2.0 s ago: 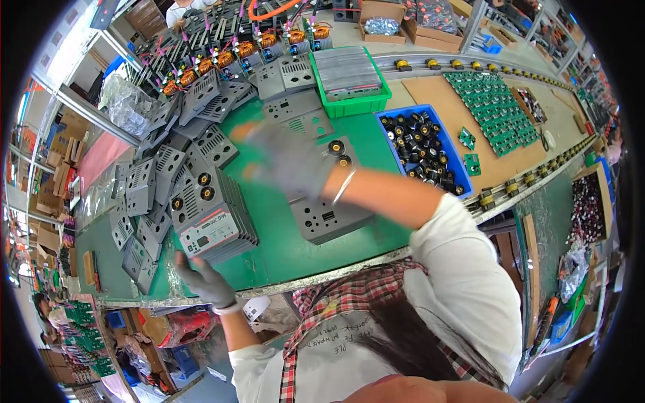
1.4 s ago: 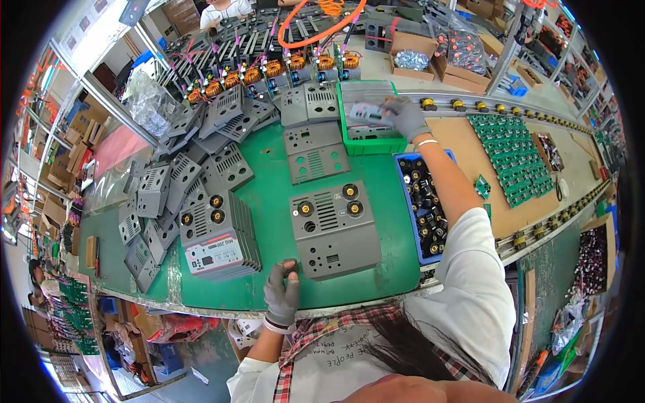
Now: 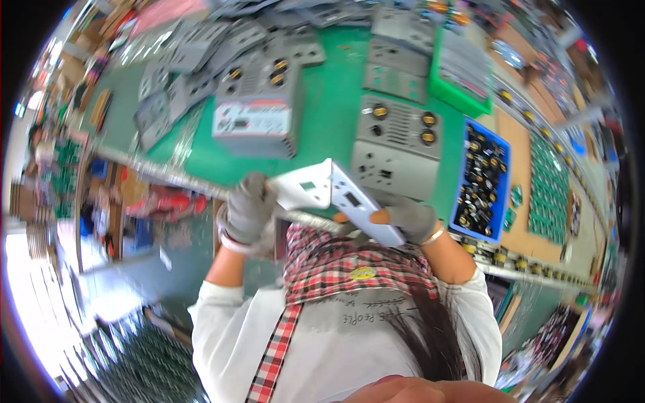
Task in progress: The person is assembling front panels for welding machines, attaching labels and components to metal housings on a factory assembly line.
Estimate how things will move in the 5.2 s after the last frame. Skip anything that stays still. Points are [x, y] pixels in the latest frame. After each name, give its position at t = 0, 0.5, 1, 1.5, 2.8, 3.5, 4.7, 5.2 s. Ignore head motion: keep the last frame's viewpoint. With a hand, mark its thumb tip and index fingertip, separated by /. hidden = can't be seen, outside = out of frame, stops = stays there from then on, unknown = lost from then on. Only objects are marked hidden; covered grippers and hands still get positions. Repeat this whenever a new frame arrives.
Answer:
MIG 200 label sticker: [365, 207] [388, 194] [376, 211] [403, 174] [394, 175] [392, 173] [393, 170] [369, 155]
gray front panel with sockets: [397, 146] [397, 146] [397, 146] [397, 146] [397, 146] [397, 146] [398, 144] [373, 120]
white label backing paper: [302, 187] [239, 213] [245, 213] [245, 213] hidden hidden hidden hidden
left hand: [272, 186]/[266, 182] [243, 226]/[242, 223] [330, 210]/[330, 216] [356, 172]/[349, 169] [355, 168]/[344, 174] [351, 166]/[342, 174] [352, 165]/[341, 149] [331, 146]/[316, 123]
right hand: [374, 217]/[345, 200] [416, 220]/[380, 181] [389, 244]/[377, 203] [443, 188]/[439, 191] [429, 189]/[438, 198] [426, 187]/[433, 196] [441, 181]/[444, 180] [423, 172]/[431, 142]

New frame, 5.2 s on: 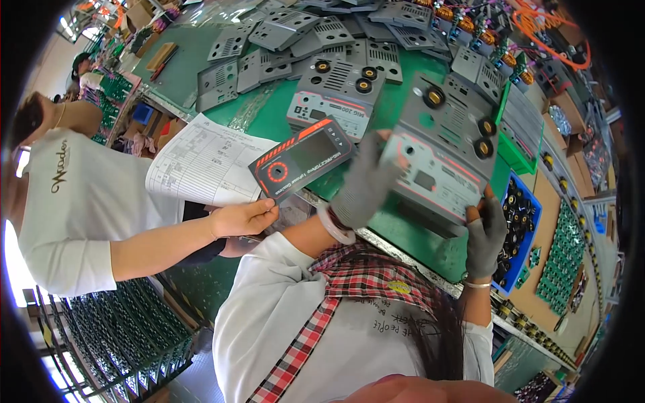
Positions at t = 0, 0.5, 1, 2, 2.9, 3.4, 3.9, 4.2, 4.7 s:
MIG 200 label sticker: [435, 179] [302, 122] [315, 96] [324, 113] [330, 108] stops
gray front panel with sockets: [443, 149] [303, 82] [327, 67] [334, 92] [339, 87] stops
black and red label: [302, 159] [283, 169] [462, 176] [513, 236] stops
MIG 200 label sticker: hidden hidden hidden hidden [530, 134] [409, 184] [410, 183] [409, 184] [424, 215]
white label backing paper: hidden hidden hidden hidden hidden [412, 182] [414, 182] [410, 185] [268, 198]
left hand: [406, 161]/[395, 136] [234, 126]/[240, 106] [262, 82]/[276, 78] [294, 98]/[289, 88] [429, 200]/[429, 181] [416, 246]/[410, 248] [421, 248]/[412, 246] [403, 225]/[403, 223] [251, 203]/[251, 197]
right hand: [471, 208]/[484, 183] [291, 156]/[291, 159] [475, 193]/[466, 191] [511, 178]/[512, 170] [541, 146]/[536, 137] [425, 206]/[392, 206] [426, 203]/[391, 198] [396, 232]/[403, 202] [443, 239]/[414, 213]

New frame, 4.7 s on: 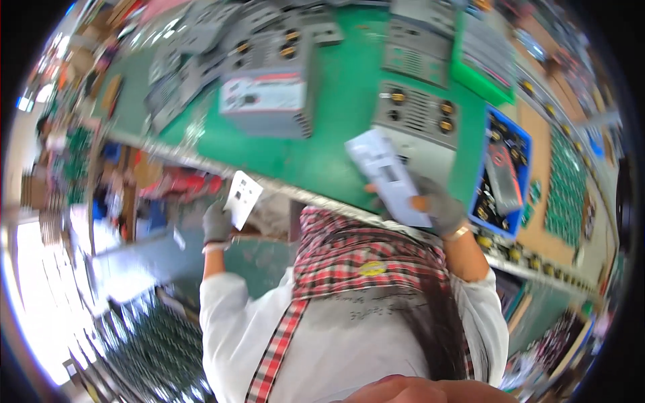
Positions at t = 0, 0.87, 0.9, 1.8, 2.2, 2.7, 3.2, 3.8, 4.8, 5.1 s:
MIG 200 label sticker: [389, 178] [394, 199] [397, 199] [409, 159] [408, 158] [408, 158] [409, 158] [407, 156] [260, 98] [255, 94]
gray front panel with sockets: [415, 131] [415, 131] [415, 131] [415, 131] [415, 131] [415, 131] [415, 131] [411, 131] [262, 73] [259, 68]
white label backing paper: [243, 198] [261, 196] [261, 196] hidden hidden hidden hidden hidden hidden hidden
left hand: [227, 210]/[225, 203] [342, 200]/[341, 207] [345, 198]/[344, 206] [369, 154]/[357, 157] [368, 154]/[357, 158] [367, 152]/[356, 159] [365, 152]/[355, 159] [363, 153]/[345, 148] [230, 92]/[224, 86] [222, 102]/[208, 90]
right hand: [415, 202]/[379, 178] [402, 238]/[396, 189] [404, 238]/[398, 189] [443, 172]/[452, 184] [442, 172]/[452, 183] [442, 172]/[450, 181] [439, 171]/[449, 181] [465, 163]/[472, 169] [297, 108]/[307, 81] [406, 56]/[410, 42]

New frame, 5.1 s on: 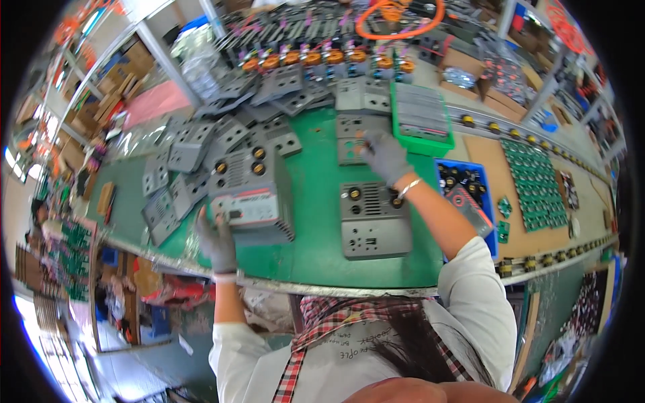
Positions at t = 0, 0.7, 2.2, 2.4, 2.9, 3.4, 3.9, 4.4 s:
MIG 200 label sticker: hidden [427, 113] [338, 252] [329, 282] [344, 283] [359, 283] [381, 241] [379, 241]
white label backing paper: hidden hidden [325, 262] [274, 279] [264, 298] [256, 302] hidden hidden
left hand: [218, 218]/[205, 207] [340, 249]/[339, 240] [313, 269]/[308, 263] [253, 287]/[247, 282] [255, 311]/[251, 309] [324, 294]/[329, 300] [343, 250]/[339, 256] [347, 243]/[339, 242]
right hand: [358, 150]/[360, 136] [442, 126]/[442, 117] [349, 265]/[334, 248] [345, 277]/[325, 278] unknown

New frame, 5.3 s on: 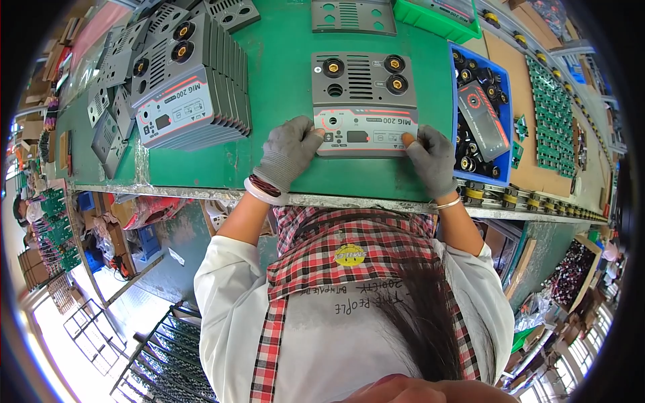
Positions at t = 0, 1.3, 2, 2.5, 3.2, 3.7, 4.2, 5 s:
right hand: [407, 137]/[422, 147] [404, 137]/[417, 143] [403, 136]/[418, 144] [399, 136]/[415, 141] [402, 137]/[415, 145] [403, 137]/[417, 138] [404, 139]/[415, 142] [395, 140]/[405, 143]

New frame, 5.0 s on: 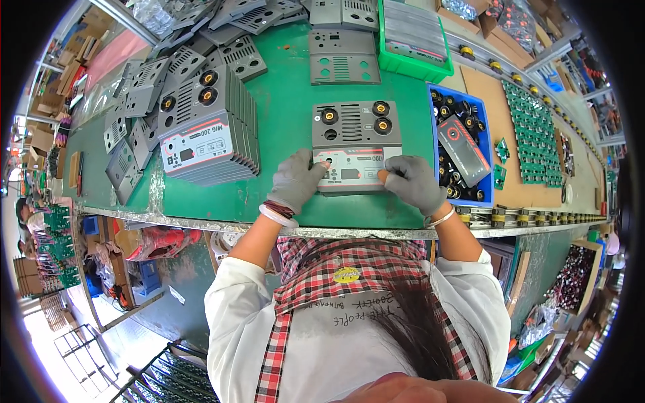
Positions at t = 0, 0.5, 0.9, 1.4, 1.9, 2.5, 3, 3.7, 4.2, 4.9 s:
MIG 200 label sticker: [356, 169] [350, 178] [365, 168] [366, 169] [366, 170] [362, 168] [194, 146] [188, 149] stops
gray front panel with sockets: [357, 144] [357, 144] [357, 144] [357, 144] [357, 144] [360, 132] [195, 117] [187, 122] stops
MIG 200 label sticker: hidden hidden hidden hidden hidden hidden hidden [408, 50] [395, 109] [328, 167]
left hand: [327, 164]/[308, 162] [335, 165]/[319, 169] [331, 162]/[320, 168] [328, 162]/[318, 170] [330, 162]/[319, 169] [322, 162]/[305, 161] [163, 139]/[162, 142] [321, 202]/[323, 194] [370, 187]/[359, 171] [375, 220]/[367, 215]
right hand: [383, 175]/[392, 177] [358, 198]/[366, 202] [405, 171]/[413, 183] [400, 170]/[408, 180] [401, 173]/[412, 179] [407, 159]/[413, 146] [233, 135]/[242, 111] [419, 58]/[419, 41] [406, 101]/[402, 88] [368, 167]/[322, 181]

